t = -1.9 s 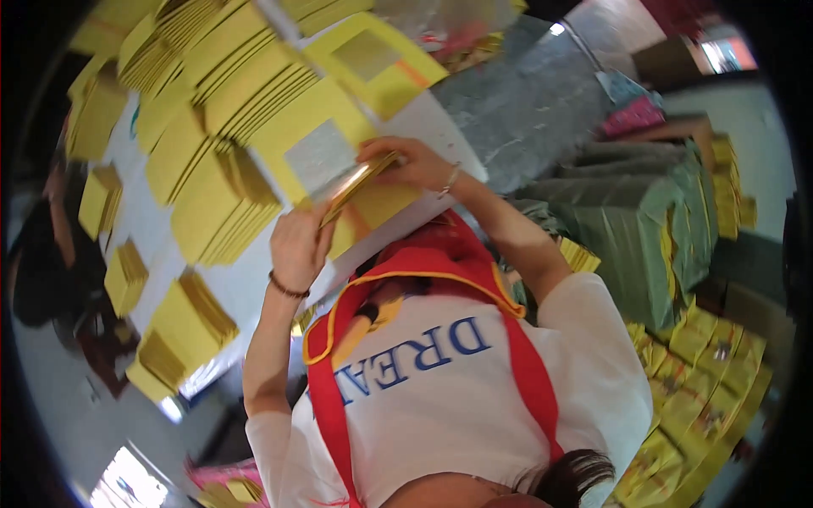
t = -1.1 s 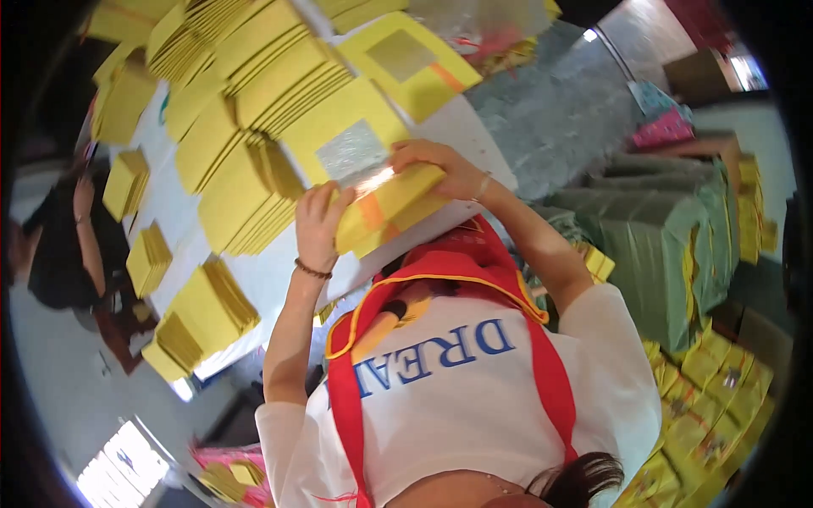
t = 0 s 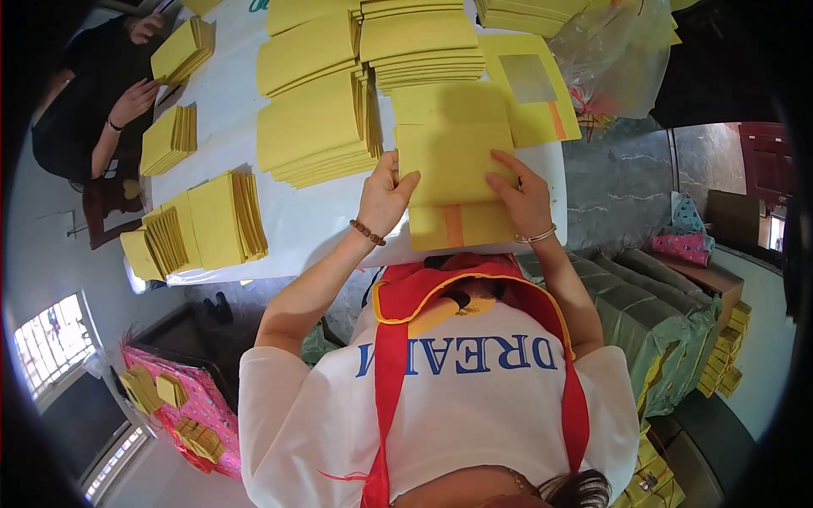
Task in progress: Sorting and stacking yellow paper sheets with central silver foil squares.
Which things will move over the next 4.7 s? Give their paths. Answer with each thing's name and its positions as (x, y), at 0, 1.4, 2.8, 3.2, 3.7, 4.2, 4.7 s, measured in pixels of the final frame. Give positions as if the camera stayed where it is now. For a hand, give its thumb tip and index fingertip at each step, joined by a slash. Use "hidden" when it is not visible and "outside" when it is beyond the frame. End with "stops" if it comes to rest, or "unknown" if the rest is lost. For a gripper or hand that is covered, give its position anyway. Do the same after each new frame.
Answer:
bunch of yellow foil paper sheets: (453, 163) (466, 173) (306, 112) (316, 124) (324, 118) (310, 121) (310, 121)
left hand: (415, 175)/(409, 163) (452, 190)/(461, 149) (284, 145)/(300, 108) (298, 151)/(308, 120) (319, 153)/(314, 121) (378, 178)/(385, 152) (444, 243)/(455, 202)
right hand: (490, 179)/(494, 157) (436, 211)/(461, 173) (496, 199)/(505, 161) (461, 187)/(472, 154) (456, 196)/(461, 173) (469, 203)/(471, 176) (518, 175)/(499, 159)

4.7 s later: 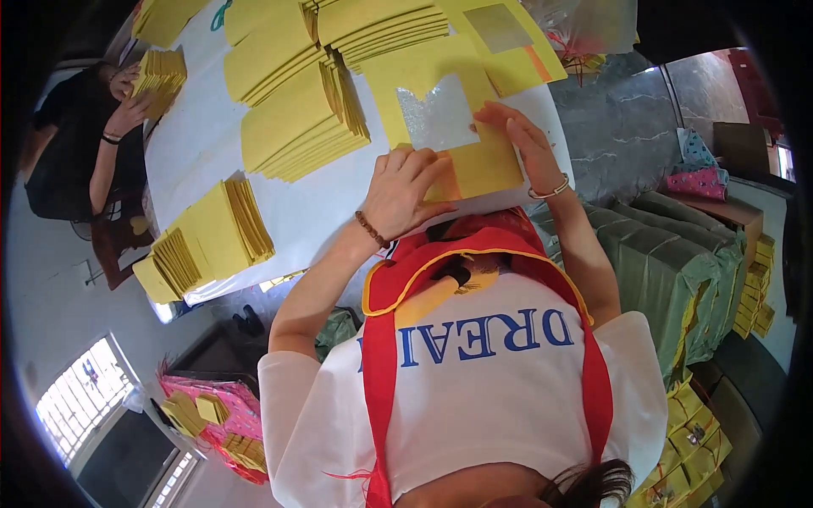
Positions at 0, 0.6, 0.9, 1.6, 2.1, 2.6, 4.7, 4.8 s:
left hand: (445, 207)/(447, 162) (448, 207)/(451, 162) (450, 204)/(450, 165) (438, 173)/(441, 166) (440, 163)/(439, 161) (437, 170)/(437, 167) (405, 138)/(398, 130) (405, 138)/(396, 129)
right hand: (505, 121)/(482, 110) (547, 122)/(497, 105) (552, 126)/(503, 109) (526, 141)/(495, 129) (494, 171)/(496, 122) (492, 173)/(497, 118) (487, 128)/(489, 102) (487, 128)/(489, 102)

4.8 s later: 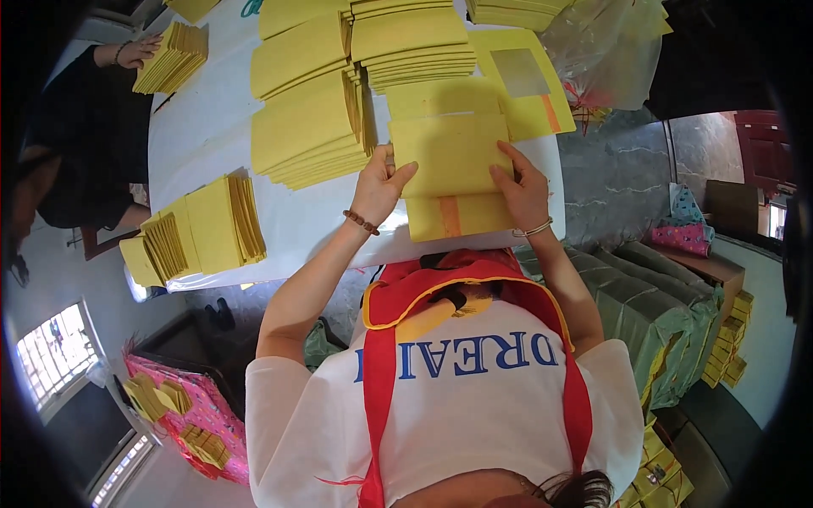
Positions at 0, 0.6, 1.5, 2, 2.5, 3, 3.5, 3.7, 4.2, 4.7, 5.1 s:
bunch of yellow paper sheets with notched foil: (450, 155) (448, 155) (367, 115) (310, 117) (308, 120) stops
left hand: (414, 167)/(406, 156) (469, 200)/(478, 155) (388, 146)/(404, 104) (310, 146)/(319, 114) (334, 159)/(316, 115) (327, 145)/(320, 116) (333, 157)/(322, 114) (325, 152)/(331, 121) (334, 164)/(343, 141) (320, 155)/(348, 148) (332, 166)/(350, 151)
right hand: (493, 170)/(499, 145) (490, 170)/(496, 147) (543, 166)/(528, 143) (509, 173)/(500, 158) (501, 178)/(498, 161) (499, 176)/(497, 157) (498, 176)/(496, 156) stops

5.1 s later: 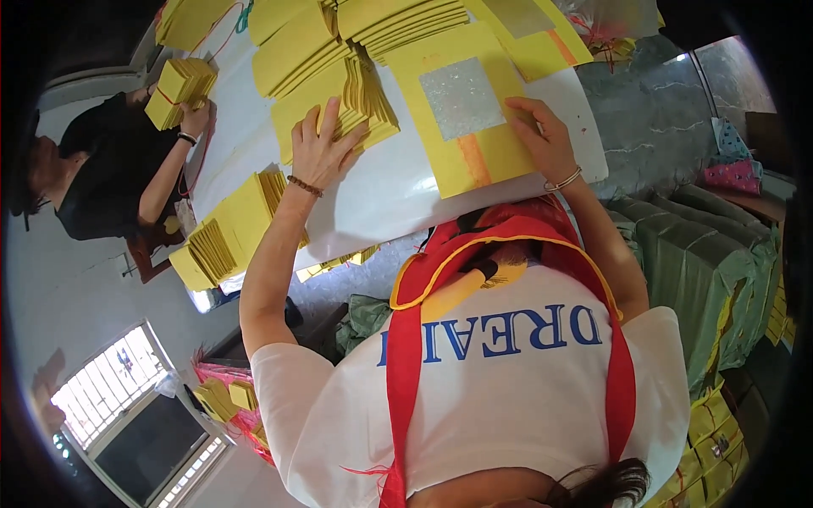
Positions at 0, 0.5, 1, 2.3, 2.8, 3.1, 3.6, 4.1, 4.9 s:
bunch of yellow paper sheets with notched foil: (313, 105) (314, 108) (321, 112) (369, 192) (374, 188) stops
stack of folded yellow paper: (343, 105) (343, 105) (343, 105) (343, 105) (343, 105) (334, 118) (338, 116) (319, 136) (328, 63)
left hand: (354, 143)/(366, 125) (353, 141)/(375, 130) (367, 141)/(377, 113) (387, 214)/(385, 184) (306, 153)/(290, 154) (283, 131)/(292, 143) (307, 132)/(327, 131) (280, 165)/(290, 140) (190, 93)/(243, 52)
right hand: (515, 123)/(510, 103) (515, 123)/(508, 104) (515, 122)/(508, 103) (521, 124)/(515, 106) (393, 105)/(392, 69) (347, 102)/(360, 74) (363, 111)/(368, 78) (353, 109)/(377, 55) (363, 46)/(347, 34)

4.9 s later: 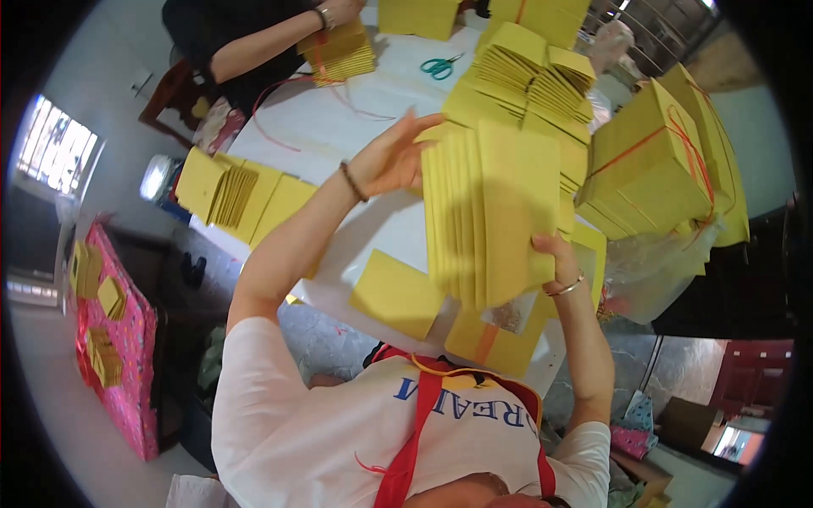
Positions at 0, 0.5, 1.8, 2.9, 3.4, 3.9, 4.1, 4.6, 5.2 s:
bunch of yellow paper sheets with notched foil: (398, 295) (398, 295) (398, 295) (429, 247) (433, 245) (433, 245) (432, 242) (436, 247) (436, 247)
stack of folded yellow paper: (490, 216) (509, 93) (501, 114) (501, 114) hidden hidden hidden hidden hidden
bunch of yellow foil paper sheets: (503, 316) (503, 316) (503, 316) (503, 316) (503, 316) (503, 316) (503, 316) (503, 316) (513, 301)
left hand: (417, 113)/(459, 131) (490, 76)/(498, 87) (404, 239)/(415, 204) (435, 286)/(455, 260) (462, 293)/(456, 270) (446, 288)/(450, 260) (418, 271)/(435, 256) (436, 302)/(456, 290) (467, 335)/(468, 330)
right hand: (525, 242)/(512, 206) (544, 97)/(531, 99) (521, 230)/(514, 214) (560, 325)/(565, 312) (547, 333)/(544, 315) (541, 344)/(549, 321) (527, 347)/(542, 323) (506, 348)/(515, 327) (544, 337)/(517, 330)

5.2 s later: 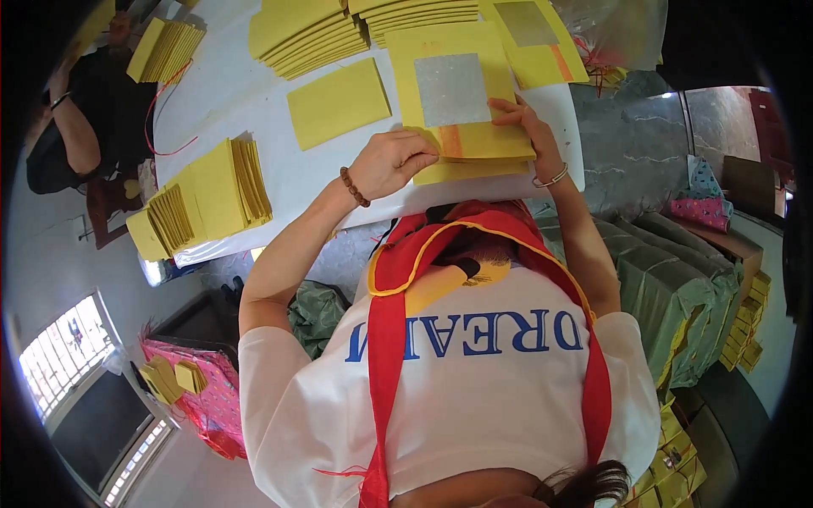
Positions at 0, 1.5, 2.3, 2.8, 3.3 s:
left hand: (433, 161)/(432, 155) (423, 150)/(426, 153) (421, 152)/(425, 154) (422, 162)/(422, 164) (445, 166)/(454, 147)
right hand: (527, 112)/(495, 123) (519, 152)/(494, 110) (499, 151)/(490, 110) (500, 151)/(490, 110) (500, 144)/(491, 124)

